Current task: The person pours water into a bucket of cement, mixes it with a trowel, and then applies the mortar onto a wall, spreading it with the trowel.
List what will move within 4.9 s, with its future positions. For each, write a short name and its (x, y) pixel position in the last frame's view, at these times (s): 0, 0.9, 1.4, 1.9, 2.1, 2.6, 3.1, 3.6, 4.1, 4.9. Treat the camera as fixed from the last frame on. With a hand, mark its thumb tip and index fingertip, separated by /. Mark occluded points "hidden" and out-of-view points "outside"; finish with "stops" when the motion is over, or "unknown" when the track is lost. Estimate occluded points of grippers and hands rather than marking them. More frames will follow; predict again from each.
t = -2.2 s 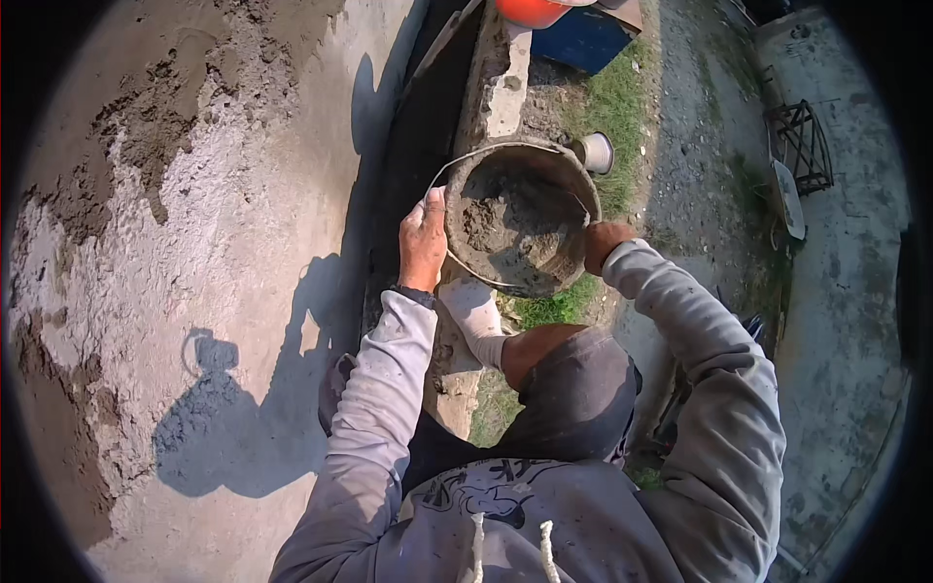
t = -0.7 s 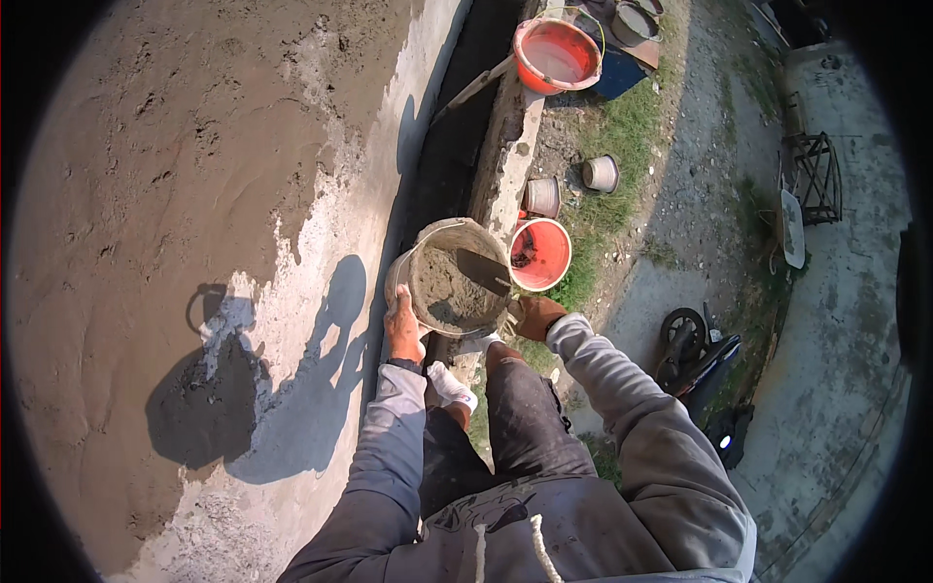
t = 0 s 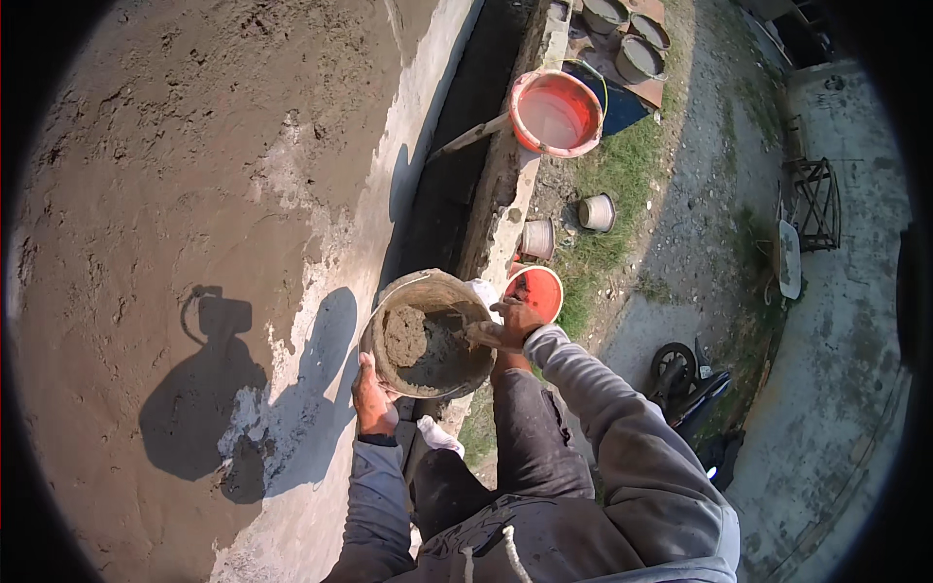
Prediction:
mortar-caked bucket: (429, 334) (454, 244) (450, 236) (444, 227) (448, 226) (451, 226) (455, 234) (494, 233) (504, 233) (494, 238)
wooden-handled trowel: (464, 324) (474, 210) (474, 210) (474, 210) (474, 210) (474, 210) (474, 210) (518, 228) (529, 202) (479, 247)
clear plastic measuring cup: hidden (534, 134) (554, 126) (481, 165) (466, 179) (460, 211) (548, 116) (535, 116) stops
left hand: (361, 354)/(381, 348) (407, 265)/(421, 269) (405, 259)/(420, 263) (400, 249)/(416, 254) (410, 239)/(424, 253) (418, 243)/(436, 255) (418, 253)/(435, 258) (462, 241)/(475, 250) (463, 227)/(470, 239) (445, 237)/(453, 248)
right hand: (484, 325)/(491, 303) (549, 135)/(540, 129) (581, 132)/(581, 132) (514, 178)/(513, 175) (499, 192)/(499, 187) (489, 224)/(490, 216) (571, 129)/(575, 131) (536, 266)/(547, 253) (556, 234)/(562, 230) (478, 278)/(481, 282)

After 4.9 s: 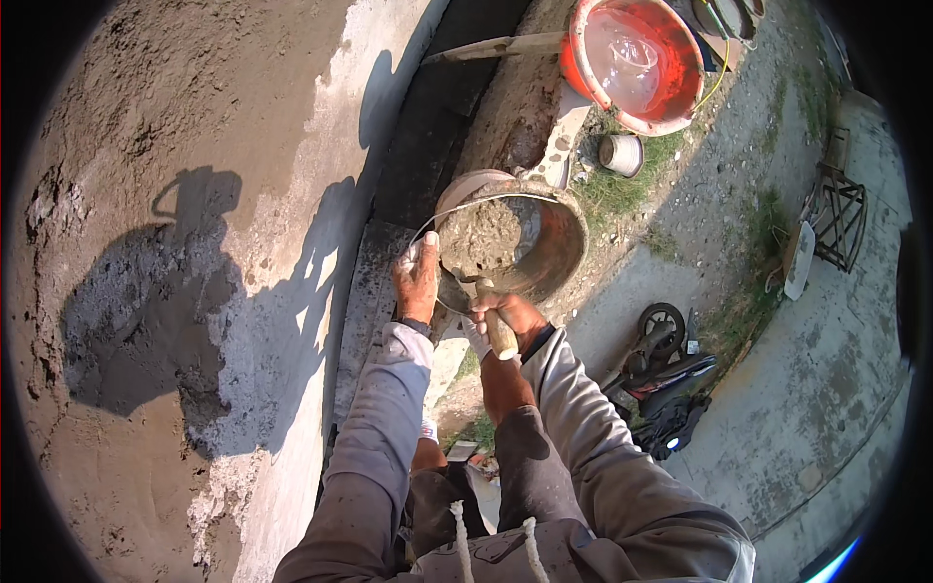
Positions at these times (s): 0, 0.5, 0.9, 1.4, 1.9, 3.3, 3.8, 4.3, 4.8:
mortar-caked bucket: (507, 245) (506, 236) (511, 241) (515, 238) (503, 248) (517, 259) (503, 263) (513, 256) (524, 262)
wooden-handled trowel: (483, 283) (544, 218) (527, 248) (536, 234) (543, 230) (554, 243) (479, 294) (529, 255) (568, 235)
left hand: (430, 236)/(441, 249) (433, 217)/(443, 223) (442, 232)/(455, 239) (450, 225)/(456, 228) (425, 242)/(435, 245) (480, 208)/(473, 220) (435, 221)/(439, 237) (467, 204)/(461, 223) (491, 218)/(480, 225)
right hand: (475, 304)/(478, 310) (583, 260)/(590, 248) (538, 285)/(549, 279) (587, 268)/(585, 252) (545, 269)/(556, 259) (558, 274)/(568, 264) (469, 315)/(476, 322) (536, 300)/(541, 289) (582, 261)/(584, 258)

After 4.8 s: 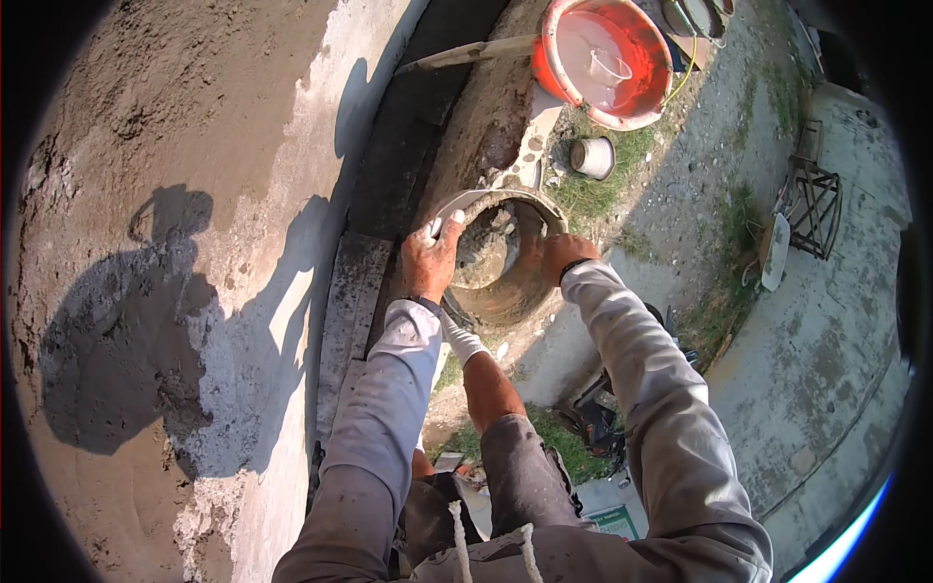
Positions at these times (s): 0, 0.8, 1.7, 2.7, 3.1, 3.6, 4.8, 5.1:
mortar-caked bucket: (494, 258) (476, 262) (482, 255) (485, 258) (477, 259) (472, 258) (476, 268) (476, 267)
wooden-handled trowel: (536, 226) (521, 221) (475, 269) (533, 233) (526, 249) (486, 225) (522, 269) (519, 258)
left hand: (459, 216)/(449, 224) (423, 219)/(416, 232) (405, 204)/(410, 222) (412, 200)/(418, 230) (400, 207)/(403, 229) (400, 210)/(403, 239) (376, 256)/(391, 262) (381, 257)/(394, 259)
right hand: (553, 255)/(554, 253) (541, 261)/(547, 256) (469, 297)/(470, 300) (546, 291)/(548, 272) (535, 309)/(541, 293) (490, 254)/(491, 242) (574, 287)/(573, 287) (527, 285)/(539, 268)

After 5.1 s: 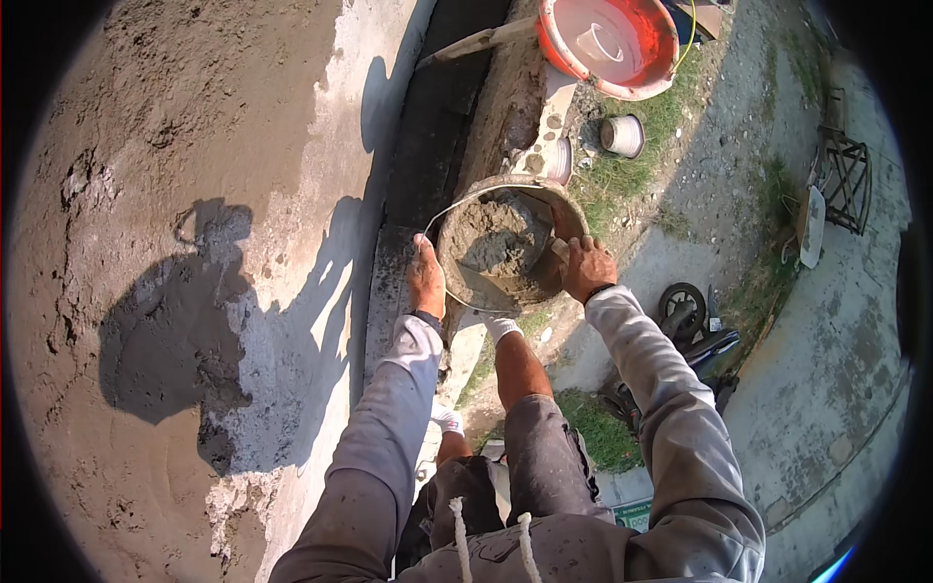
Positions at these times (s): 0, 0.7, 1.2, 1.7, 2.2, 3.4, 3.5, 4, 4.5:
mortar-caked bucket: (510, 243) (515, 244) (532, 256) (469, 277) (376, 466) (375, 531) (380, 524) (387, 514) (384, 436)
wooden-handled trowel: (551, 233) (534, 228) (583, 241) (540, 277) (401, 469) (408, 563) (421, 549) (432, 543) (481, 481)
left hand: (417, 236)/(431, 240) (435, 247)/(442, 262) (456, 264)/(462, 274) (402, 310)/(414, 303) (316, 492)/(349, 491) (308, 551)/(322, 529) (308, 546)/(324, 523) (307, 532)/(330, 515) (321, 481)/(339, 461)
right hand: (561, 261)/(573, 244) (545, 266)/(552, 261) (593, 264)/(597, 256) (574, 314)/(574, 298) (449, 482)/(430, 450) (444, 562)/(440, 555) (449, 548)/(444, 540) (459, 544)/(461, 536) (479, 481)/(471, 465)

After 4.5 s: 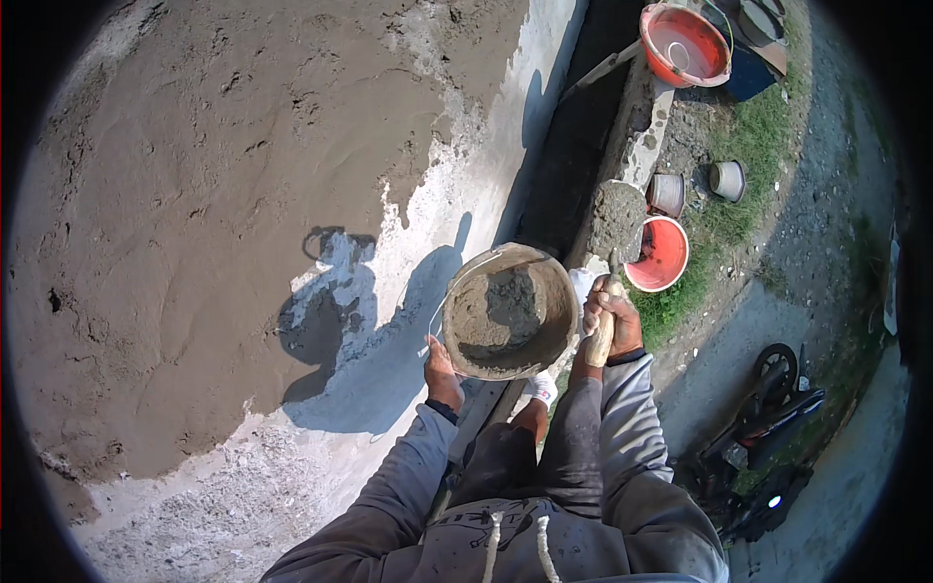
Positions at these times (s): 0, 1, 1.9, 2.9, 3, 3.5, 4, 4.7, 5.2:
mortar-caked bucket: (509, 310) (481, 326) (496, 318) (491, 356) (464, 375) (488, 334) (495, 311) (484, 329) (473, 338)
wooden-handled trowel: (614, 262) (563, 320) (522, 356) (411, 266) (459, 280) (550, 301) (513, 360) (539, 342) (598, 314)
left hand: (429, 339)/(452, 335) (410, 340)/(420, 335) (418, 336)/(432, 327) (401, 398)/(418, 398) (400, 388)/(419, 383) (406, 341)/(413, 327) (423, 328)/(430, 316) (409, 351)/(426, 367) (403, 366)/(420, 366)
right hand: (606, 298)/(599, 287) (580, 364)/(587, 347) (540, 396)/(541, 399) (372, 325)/(395, 292) (430, 343)/(453, 314) (581, 343)/(584, 325) (536, 392)/(538, 391) (554, 382)/(560, 383) (600, 350)/(596, 349)

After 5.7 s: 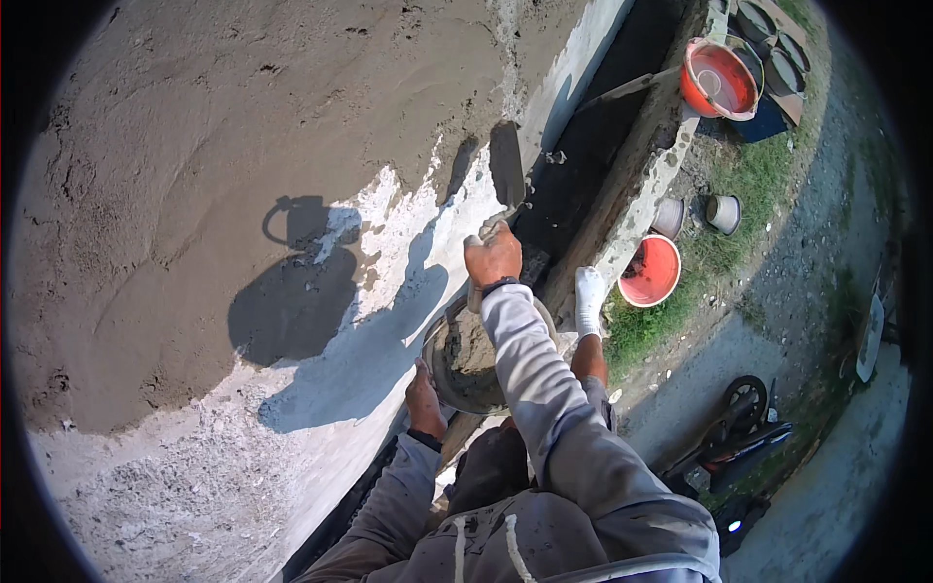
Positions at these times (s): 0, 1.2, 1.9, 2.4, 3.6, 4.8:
mortar-caked bucket: (469, 354) (497, 367) (504, 378) (501, 385) (462, 388) (507, 302)
wooden-handled trowel: (507, 201) (525, 380) (544, 359) (532, 376) (520, 399) (571, 190)
left hand: (417, 366)/(435, 375) (387, 359)/(394, 335) (389, 365)/(404, 345) (380, 370)/(404, 352) (358, 390)/(372, 412) (446, 321)/(466, 314)
right hand: (475, 241)/(494, 232) (570, 416)/(566, 396) (574, 405)/(575, 381) (568, 417)/(569, 399) (547, 450)/(547, 444) (562, 214)/(555, 207)

